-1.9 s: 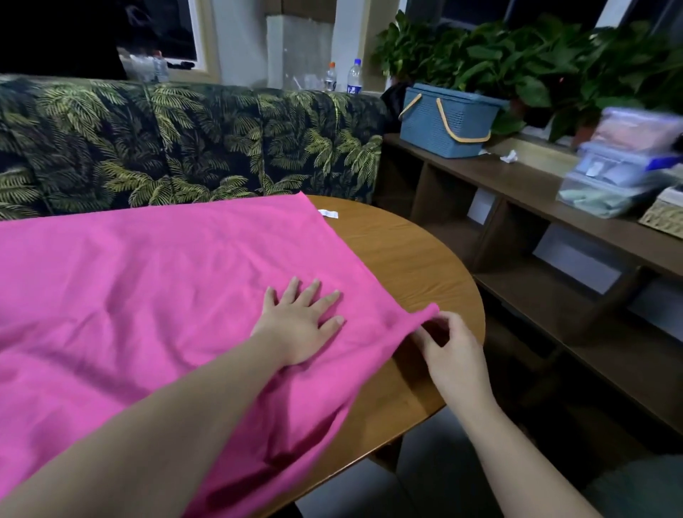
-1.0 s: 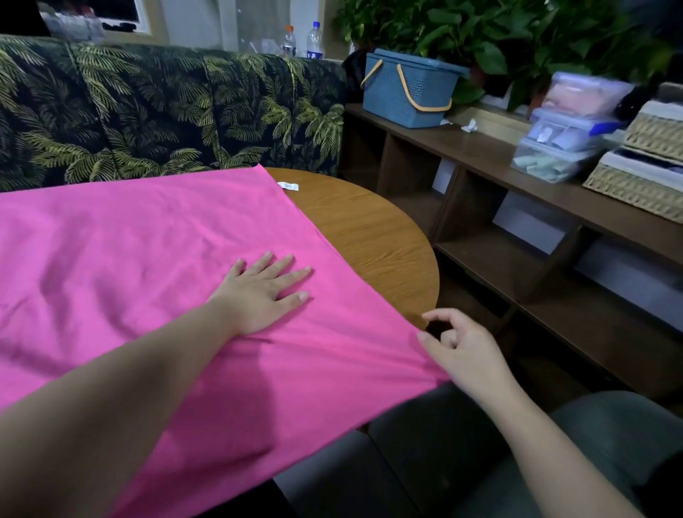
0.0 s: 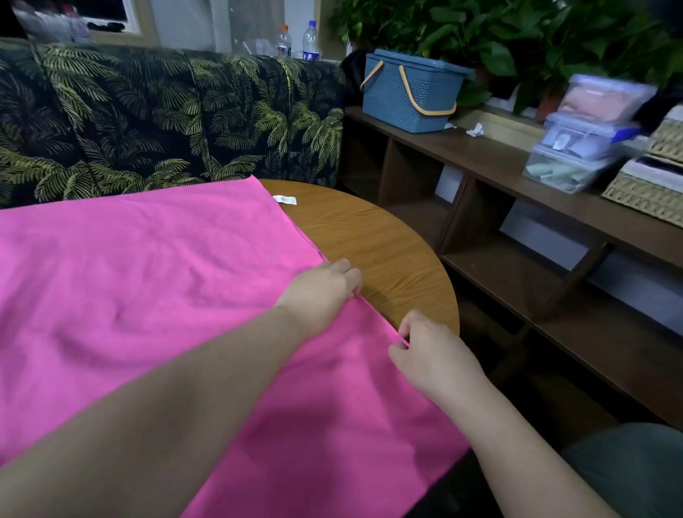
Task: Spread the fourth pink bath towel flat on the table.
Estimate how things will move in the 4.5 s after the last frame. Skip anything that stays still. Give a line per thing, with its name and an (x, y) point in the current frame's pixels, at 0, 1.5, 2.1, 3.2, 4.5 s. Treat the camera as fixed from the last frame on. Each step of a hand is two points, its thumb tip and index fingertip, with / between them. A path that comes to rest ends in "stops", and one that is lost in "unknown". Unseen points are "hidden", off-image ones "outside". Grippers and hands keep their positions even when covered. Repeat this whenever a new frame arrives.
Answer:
large pink bath towel: (165, 310) (137, 312) (142, 309) (135, 302) (56, 370)
left hand: (348, 282)/(354, 286) (301, 288)/(291, 260) (269, 276)/(271, 251) (245, 273)/(237, 243) (40, 379)/(34, 328)
right hand: (391, 338)/(399, 332) (329, 236)/(327, 232) (305, 223)/(297, 221) (243, 205)/(257, 198) (160, 362)/(161, 323)

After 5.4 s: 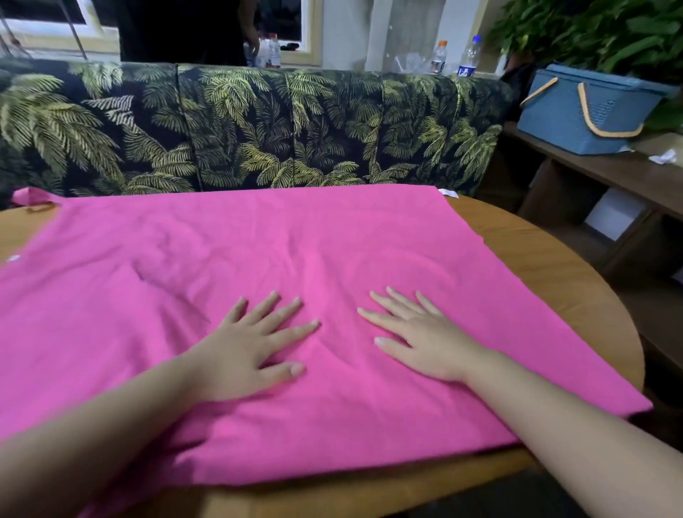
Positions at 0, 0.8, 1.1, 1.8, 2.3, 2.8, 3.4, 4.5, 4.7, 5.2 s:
large pink bath towel: (288, 288) (259, 318) (258, 317) (254, 337) (258, 337) (252, 340) (273, 324) (243, 337) (248, 333) (249, 317)
left hand: (300, 369)/(320, 323) (269, 466)/(272, 435) (220, 461)/(233, 434) (196, 507)/(193, 517) (266, 435)/(283, 387) outside/(335, 486) (252, 348)/(268, 312) (39, 497)/(6, 448) (72, 392)/(60, 370) (57, 337)/(55, 305)
right hand: (374, 342)/(356, 307) (395, 413)/(395, 407) (396, 421)/(385, 414) (400, 475)/(403, 479) (355, 414)/(341, 375) (340, 420)/(322, 388) (296, 370)/(292, 332) (136, 398)/(145, 354) (146, 367)/(149, 338) (140, 352)/(157, 308)

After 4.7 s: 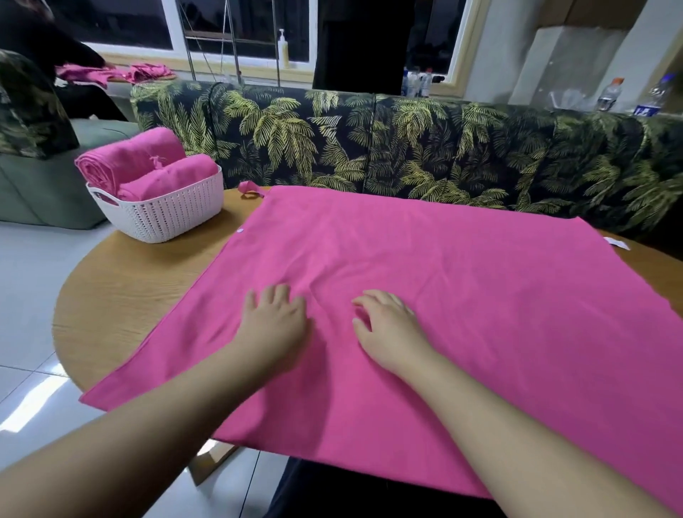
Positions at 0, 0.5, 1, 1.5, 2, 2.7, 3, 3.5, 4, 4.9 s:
large pink bath towel: (432, 310) (422, 301) (411, 304) (402, 322) (430, 311) (484, 303) (485, 302) (479, 292) (463, 289) (424, 272)
left hand: (314, 314)/(299, 299) (290, 278)/(285, 257) (286, 353)/(300, 308) (232, 451)/(263, 371) (229, 369)/(249, 341) (459, 262)/(490, 253) (511, 346)/(511, 334) (502, 324)/(486, 328) (458, 321)/(463, 324) (380, 237)/(397, 230)
right hand: (353, 313)/(351, 294) (343, 303)/(352, 276) (321, 312)/(321, 283) (251, 476)/(254, 368) (349, 393)/(348, 391) (563, 497)/(552, 444) outside/(665, 478) outside/(675, 346) (641, 397)/(617, 379) (490, 229)/(489, 230)

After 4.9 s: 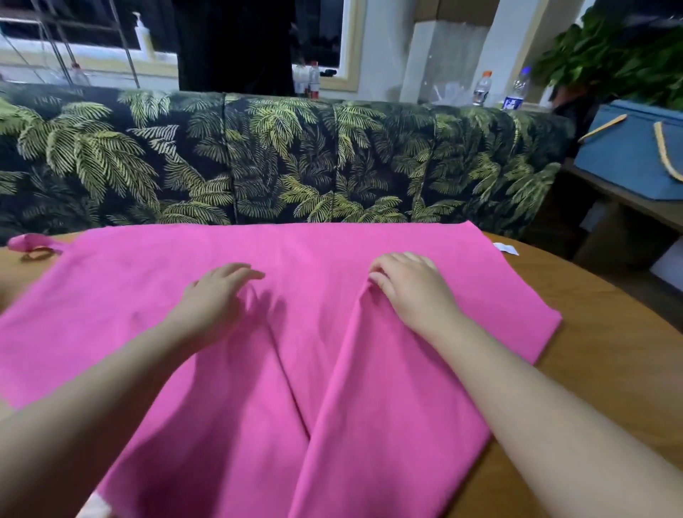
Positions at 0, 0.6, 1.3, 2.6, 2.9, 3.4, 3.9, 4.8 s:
large pink bath towel: (299, 336) (300, 334) (301, 329) outside outside (312, 398) (340, 387) (430, 332)
left hand: (235, 297)/(263, 279) (246, 289)/(250, 279) (245, 273)/(230, 262) outside (177, 464)/(146, 459) (182, 285)/(183, 283) (446, 338)/(411, 323) (419, 293)/(390, 300)
right hand: (371, 270)/(372, 267) (357, 283)/(370, 260) (360, 264)/(369, 268) (420, 443)/(422, 435) (477, 382)/(478, 370) (468, 275)/(471, 279) (497, 273)/(497, 273) (538, 284)/(538, 298)

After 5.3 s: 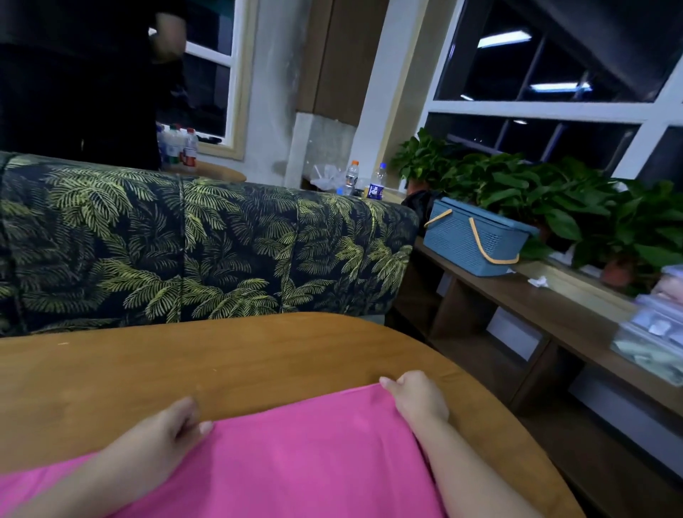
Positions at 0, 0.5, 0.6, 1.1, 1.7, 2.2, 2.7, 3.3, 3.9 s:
large pink bath towel: (261, 470) (248, 477) (256, 470) (251, 484) outside outside outside outside outside
left hand: (208, 423)/(180, 435) (223, 411)/(212, 408) (259, 402)/(244, 396) (396, 430)/(387, 398) (398, 441)/(397, 406) (399, 440)/(397, 407) (400, 440)/(398, 407) (404, 444)/(399, 406) (218, 516)/(224, 452)
right hand: (383, 376)/(395, 397) (386, 367)/(394, 388) (392, 370)/(394, 392) (389, 372)/(394, 377) (456, 507)/(458, 454) outside outside outside (377, 497)/(412, 453)

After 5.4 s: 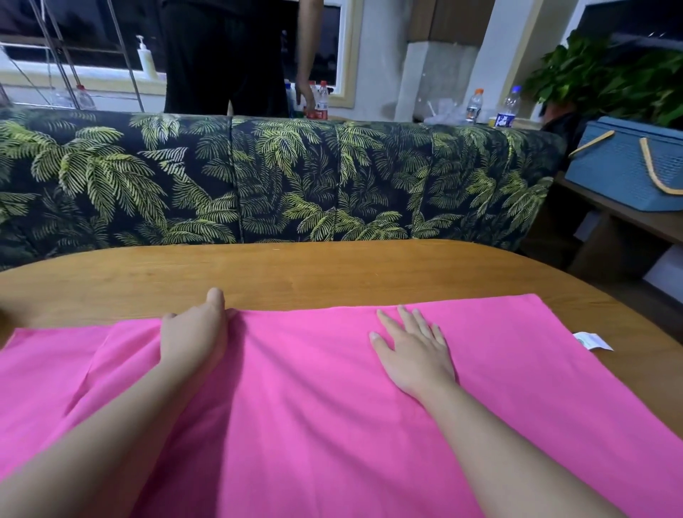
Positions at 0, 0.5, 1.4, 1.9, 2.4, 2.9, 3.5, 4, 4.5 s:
large pink bath towel: (320, 417) (299, 416) (272, 417) (277, 412) (278, 418) (241, 438) (212, 459) (162, 468) (149, 466)
left hand: (227, 306)/(213, 316) (144, 324)/(126, 314) (9, 355)/outside (59, 317)/(2, 319) (17, 328)/(19, 311) outside outside outside outside
right hand: (374, 330)/(380, 304) (296, 334)/(295, 306) (245, 330)/(254, 307) (257, 327)/(271, 305) (257, 330)/(266, 310) (136, 389)/(133, 375) (45, 459)/(59, 409) (53, 392)/(58, 363) (43, 355)/(47, 327)

